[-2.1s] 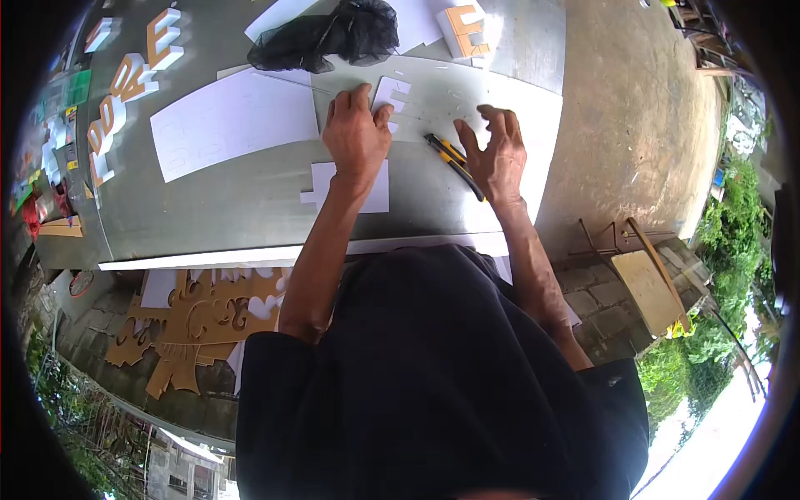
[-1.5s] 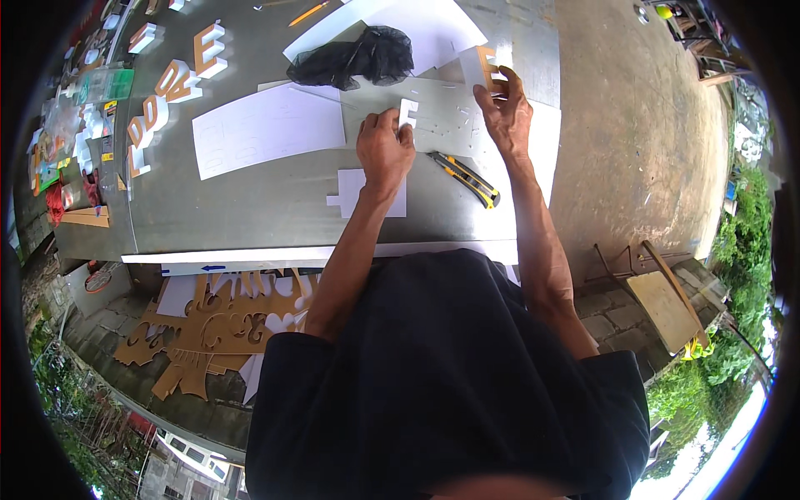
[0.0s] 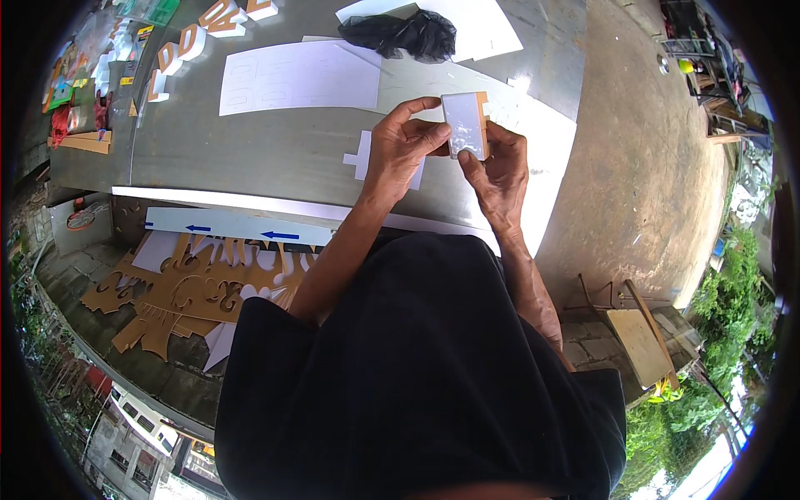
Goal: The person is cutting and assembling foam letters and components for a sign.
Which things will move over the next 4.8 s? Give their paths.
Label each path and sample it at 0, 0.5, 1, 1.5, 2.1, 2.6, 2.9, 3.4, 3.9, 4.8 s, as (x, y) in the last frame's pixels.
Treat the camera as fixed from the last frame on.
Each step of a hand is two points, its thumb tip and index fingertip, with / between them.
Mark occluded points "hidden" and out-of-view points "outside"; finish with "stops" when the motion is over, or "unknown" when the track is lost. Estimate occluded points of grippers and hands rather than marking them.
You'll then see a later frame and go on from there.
3D letter E with brown face and white sides: (465, 124) (460, 128) (457, 130) (459, 138) (462, 141) (465, 142) (464, 138) (433, 148) (445, 171) (465, 187)
left hand: (445, 125)/(443, 108) (445, 129)/(439, 96) (439, 131)/(438, 97) (442, 140)/(443, 105) (445, 143)/(442, 104) (446, 143)/(447, 108) (451, 141)/(451, 118) (413, 145)/(425, 116) (421, 170)/(428, 126) (443, 208)/(450, 147)
right hand: (460, 154)/(489, 126) (448, 168)/(481, 132) (448, 171)/(479, 135) (451, 178)/(480, 141) (453, 180)/(481, 142) (458, 177)/(480, 143) (469, 176)/(466, 143) (498, 158)/(508, 131) (477, 159)/(477, 128) (500, 170)/(494, 154)

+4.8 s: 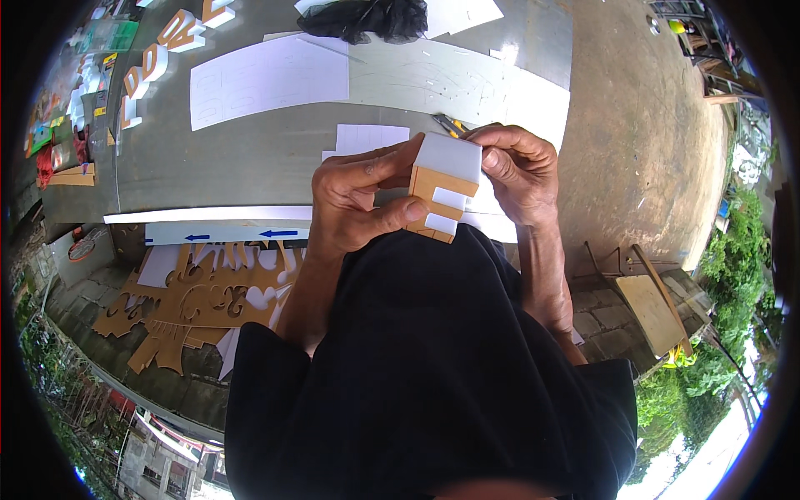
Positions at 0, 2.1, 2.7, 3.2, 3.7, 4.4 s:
3D letter E with brown face and white sides: (444, 184) (427, 175) (419, 180) (405, 149) (415, 146) (416, 156)
left hand: (422, 209)/(423, 139) (410, 178)/(406, 136) (400, 185)/(400, 142) (379, 144)/(394, 130) (398, 144)/(397, 114) (396, 156)/(406, 126)
right hand: (485, 157)/(476, 140) (467, 175)/(450, 153) (455, 183)/(443, 164) (464, 161)/(450, 155) (472, 155)/(446, 147) (446, 170)/(447, 139)

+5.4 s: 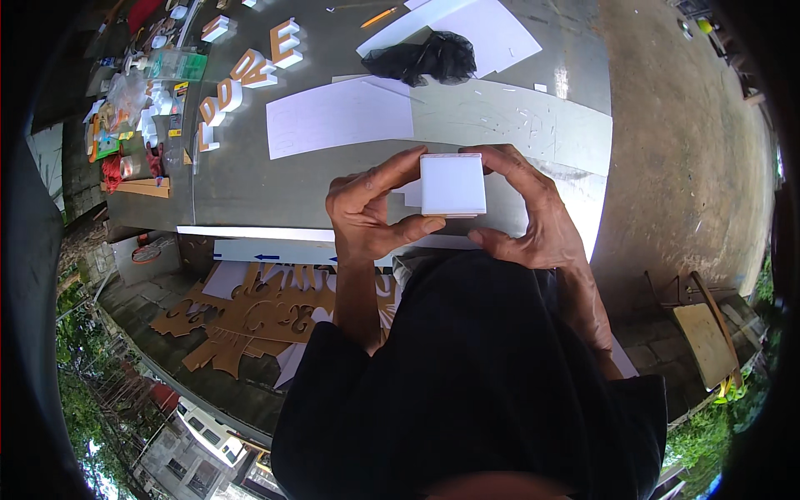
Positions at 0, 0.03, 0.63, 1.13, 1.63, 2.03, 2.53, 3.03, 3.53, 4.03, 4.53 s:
3D letter E with brown face and white sides: (452, 185) (455, 185) (450, 172) (454, 172) (458, 178) (462, 187) (466, 188) (469, 172) (473, 174) (475, 179) (487, 206)
left hand: (439, 222)/(413, 146) (441, 221)/(416, 146) (435, 174)/(425, 132) (441, 174)/(433, 139) (442, 183)/(433, 143) (440, 190)/(440, 153) (445, 192)/(445, 152) (461, 186)/(439, 139) (467, 178)/(416, 130) (447, 177)/(438, 145) (452, 194)/(456, 169)
right hand: (472, 223)/(468, 165) (473, 227)/(469, 166) (466, 193)/(470, 161) (469, 186)/(471, 162) (500, 154)/(478, 148) (491, 186)/(480, 131) (489, 194)/(481, 137) (491, 179)/(489, 131) (523, 142)/(500, 124) (480, 174)/(481, 138) (502, 206)/(490, 158)

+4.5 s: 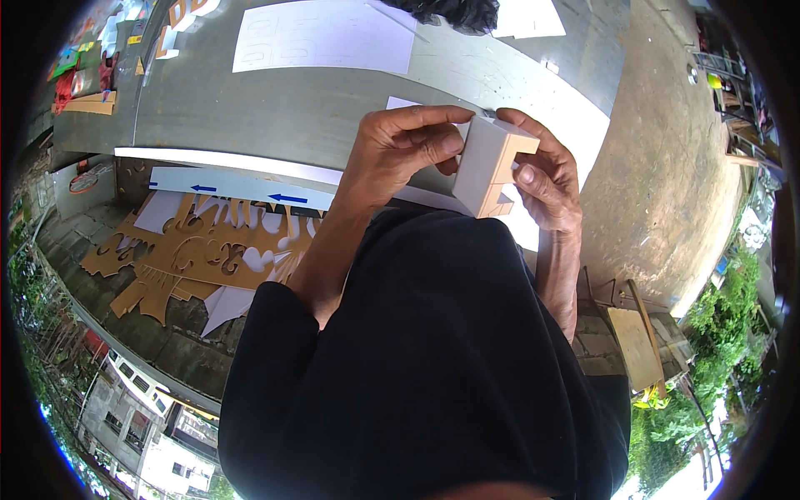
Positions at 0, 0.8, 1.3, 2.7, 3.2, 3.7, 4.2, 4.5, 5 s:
3D letter E with brown face and white sides: (492, 165) (485, 209) (483, 175) (429, 149) (427, 152) (386, 74) (334, 49) (337, 52) (353, 91)
left hand: (457, 142)/(466, 117) (457, 184)/(470, 161) (461, 188)/(459, 139) (387, 144)/(414, 123) (393, 151)/(411, 110) (375, 81)/(356, 55) (327, 51)/(318, 47) (330, 56)/(322, 49) (349, 101)/(345, 72)
right hand: (514, 170)/(504, 116) (504, 226)/(496, 160) (486, 182)/(494, 134) (452, 174)/(452, 147) (472, 171)/(466, 150) (482, 148)/(472, 149) (470, 166)/(463, 171) (468, 166)/(463, 169) (367, 110)/(377, 94)

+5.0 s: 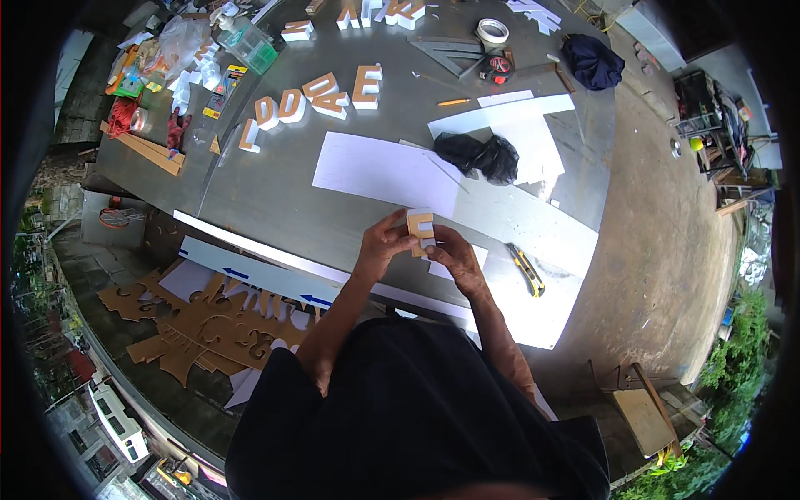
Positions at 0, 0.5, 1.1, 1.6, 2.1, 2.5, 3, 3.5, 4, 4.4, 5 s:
3D letter E with brown face and white sides: (421, 232) (398, 185) (420, 104) (414, 95) stops
thin grey stick: (448, 172) (448, 172) (448, 172) (448, 172) (448, 172) (448, 172) (448, 172) (448, 172) (450, 174) (427, 195) (381, 228)
left hand: (415, 238)/(408, 211) (380, 205)/(373, 192) (325, 229)/(330, 225) (255, 330)/(259, 258) (236, 336)/(212, 313) (334, 218)/(335, 206) (331, 190)/(328, 176) (337, 195)/(335, 190) (389, 245)/(391, 243) (409, 262)/(408, 258) (417, 264)/(407, 254)
right hand: (430, 248)/(432, 232) (408, 191)/(408, 194) (423, 106)/(427, 107) (436, 98)/(444, 110) (418, 136)/(425, 126) (419, 129)/(435, 116) (408, 145)/(415, 129) (460, 202)/(462, 196) (472, 200)/(475, 191) (450, 220)/(451, 218) (469, 278)/(483, 254)

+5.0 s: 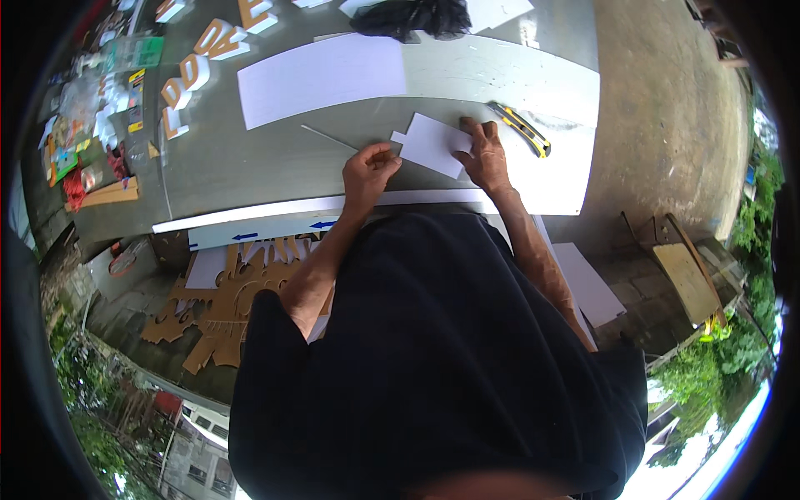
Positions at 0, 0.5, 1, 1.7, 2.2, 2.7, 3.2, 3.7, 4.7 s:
small white foam sheet with a tab: (435, 145) (433, 146) (446, 120) (457, 77) stops
thin grey stick: (332, 137) (320, 133) (321, 115) outside outside outside stops
crumpled black cloth: (412, 16) (412, 16) (412, 16) (412, 16) (412, 16) (412, 16) (425, 11) (430, 17) (386, 8)
long pale cutting board: (475, 72) (475, 72) (475, 72) (475, 72) (475, 72) (475, 72) (475, 72) (489, 84) (465, 94)
left hand: (391, 158)/(378, 150) (326, 143)/(321, 145) (324, 126)/(318, 115) outside outside (381, 90)/(353, 56) (401, 28)/(394, 8) (414, 82)/(408, 27) outside
right hand: (458, 153)/(465, 121) (446, 164)/(459, 124) (473, 126)/(478, 125) (502, 91)/(503, 87) (513, 95)/(513, 90) (491, 101)/(492, 93) (514, 93)/(518, 81) (574, 93)/(600, 98) (522, 147)/(532, 125)

